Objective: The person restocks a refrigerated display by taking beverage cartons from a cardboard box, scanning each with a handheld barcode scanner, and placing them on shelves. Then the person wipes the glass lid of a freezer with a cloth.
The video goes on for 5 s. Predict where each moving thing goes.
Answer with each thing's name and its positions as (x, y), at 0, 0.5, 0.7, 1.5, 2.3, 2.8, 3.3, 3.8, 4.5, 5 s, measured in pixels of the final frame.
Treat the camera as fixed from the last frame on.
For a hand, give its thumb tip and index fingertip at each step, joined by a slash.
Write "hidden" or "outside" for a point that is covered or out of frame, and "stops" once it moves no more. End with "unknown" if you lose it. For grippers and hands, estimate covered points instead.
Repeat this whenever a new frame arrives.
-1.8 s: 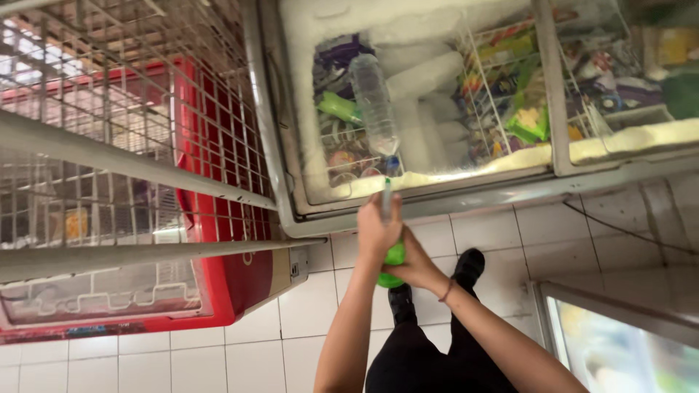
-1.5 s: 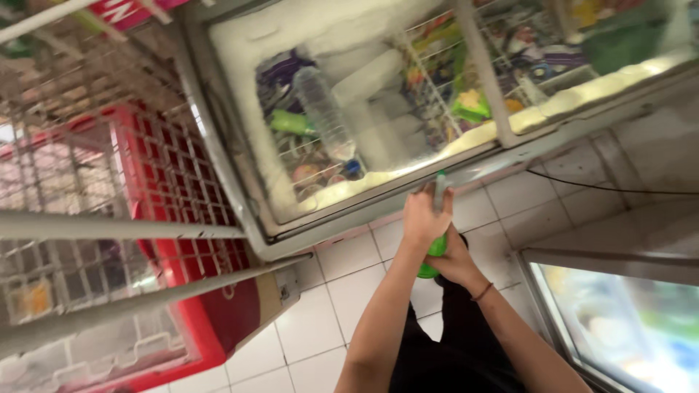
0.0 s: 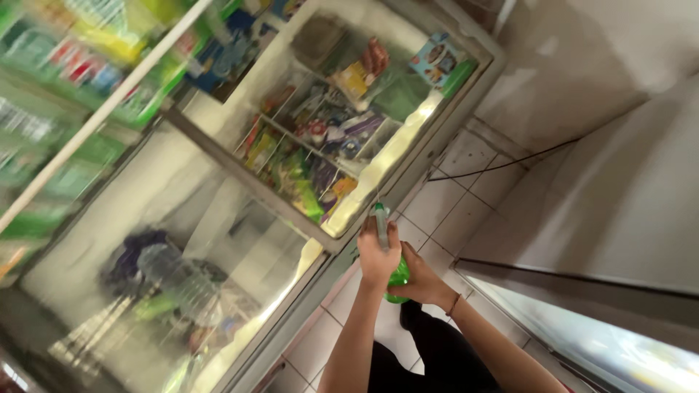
green spray bottle: (395, 267) (432, 227) (436, 221) (359, 253) (478, 360) outside outside outside outside outside
left hand: (393, 225)/(387, 224) (437, 184)/(430, 185) (446, 178)/(439, 175) (372, 208)/(368, 204) (489, 341)/(488, 326) outside outside outside outside outside
right hand: (390, 292)/(389, 244) (418, 251)/(423, 208) (418, 245)/(427, 203) (346, 271)/(362, 225) (439, 362)/(480, 338) outside outside outside outside outside

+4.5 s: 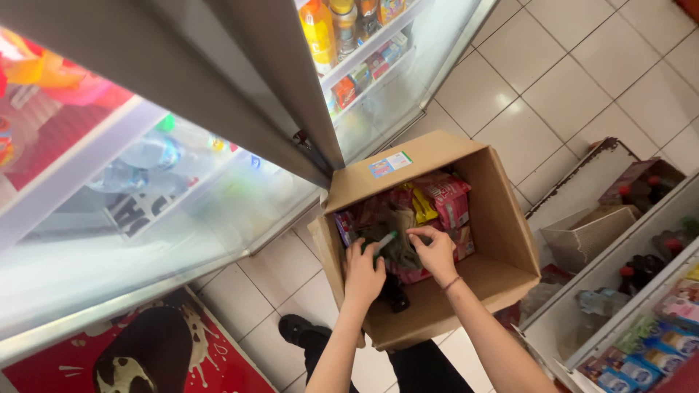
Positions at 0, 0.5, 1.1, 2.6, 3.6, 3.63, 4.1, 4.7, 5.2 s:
green spray bottle: (372, 251) (334, 298) outside hidden hidden hidden hidden hidden hidden
olive-brown cloth: (398, 236) (388, 267) outside outside outside outside outside outside outside
left hand: (381, 261)/(377, 245) (366, 273)/(356, 242) outside outside outside outside outside outside outside
right hand: (413, 236)/(411, 231) (411, 282)/(415, 279) outside outside outside outside outside outside outside

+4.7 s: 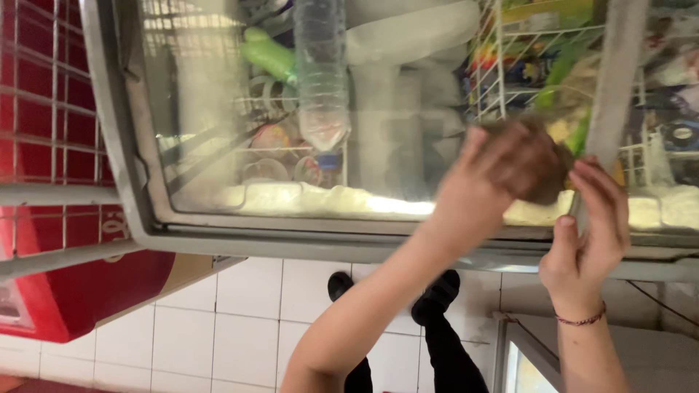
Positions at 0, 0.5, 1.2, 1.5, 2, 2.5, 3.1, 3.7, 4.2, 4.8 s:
olive-brown cloth: (526, 159) (230, 133) (180, 109) (293, 177) (170, 190) (312, 239) (319, 239) (515, 269) (254, 256) (132, 185)
left hand: (503, 192)/(533, 165) (242, 161)/(226, 113) (203, 140)/(183, 90) (284, 194)/(301, 164) (176, 220)/(171, 178) (312, 264)/(316, 236) (330, 273)/(323, 242) (500, 292)/(535, 283) (271, 278)/(264, 254) (160, 204)/(123, 172)
right hand: (570, 212)/(574, 173) (429, 209)/(433, 177) (346, 196)/(349, 167) (320, 195)/(326, 168) (295, 204)/(297, 182) (331, 214)/(335, 197) (408, 221)/(418, 203) (573, 274)/(583, 257) (338, 259)/(334, 249) (229, 251)/(221, 239)

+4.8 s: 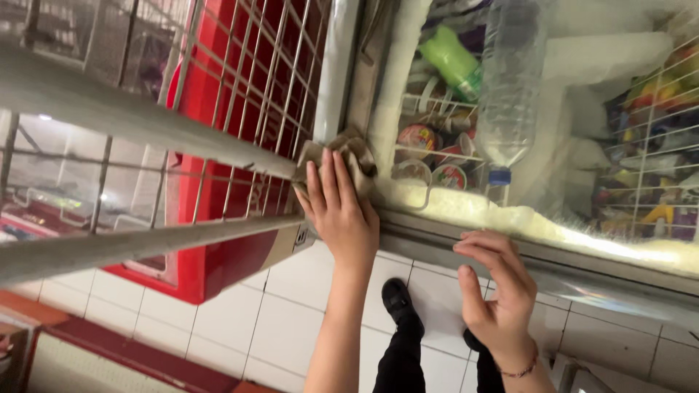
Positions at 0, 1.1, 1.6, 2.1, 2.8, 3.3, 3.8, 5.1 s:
olive-brown cloth: (336, 169) (562, 58) outside outside outside outside outside outside
left hand: (354, 193)/(335, 155) (565, 100)/(611, 54) (686, 216)/outside outside outside outside outside outside
right hand: (463, 262)/(461, 249) (628, 257)/(637, 241) outside outside outside outside outside outside

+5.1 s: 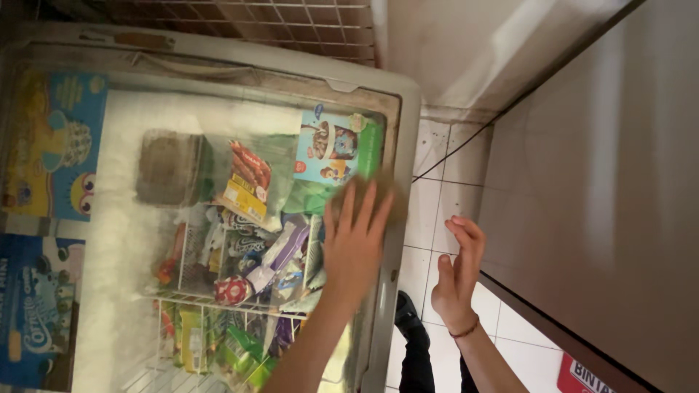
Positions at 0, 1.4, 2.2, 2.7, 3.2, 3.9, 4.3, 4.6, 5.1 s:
olive-brown cloth: (366, 204) (339, 97) (325, 305) (262, 327) (340, 332) (401, 105) (392, 283) outside outside
left hand: (374, 236)/(385, 198) (332, 123)/(358, 90) (340, 334)/(346, 304) (279, 360)/(279, 325) (360, 354)/(361, 317) (424, 133)/(427, 108) (411, 314)/(408, 291) outside outside
right hand: (444, 252)/(447, 224) (404, 219)/(402, 199) (375, 292)/(369, 270) (389, 309)/(382, 289) (408, 301)/(395, 287) (502, 261)/(495, 244) (455, 313)/(447, 296) (433, 367)/(423, 350) outside

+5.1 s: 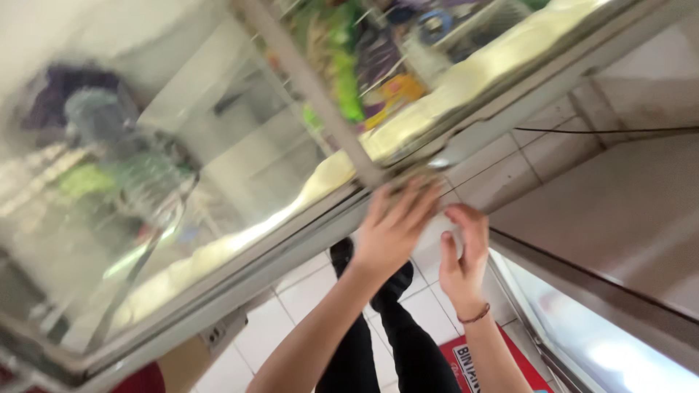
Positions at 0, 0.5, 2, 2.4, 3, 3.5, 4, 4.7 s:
olive-brown cloth: (413, 191) (261, 294) outside (81, 275) (172, 261) (204, 151) (174, 87) (219, 78)
left hand: (421, 221)/(436, 196) (268, 309)/(278, 295) (32, 234)/outside (99, 301)/(87, 273) (174, 294)/(185, 262) (221, 187)/(218, 150) (203, 116)/(188, 75) (237, 114)/(238, 75)
right hand: (447, 231)/(455, 209) (308, 286)/(312, 258) (149, 266)/(136, 240) (148, 262)/(144, 229) (194, 284)/(195, 264) (292, 244)/(307, 216) (353, 228)/(359, 204) (390, 225)/(392, 204)

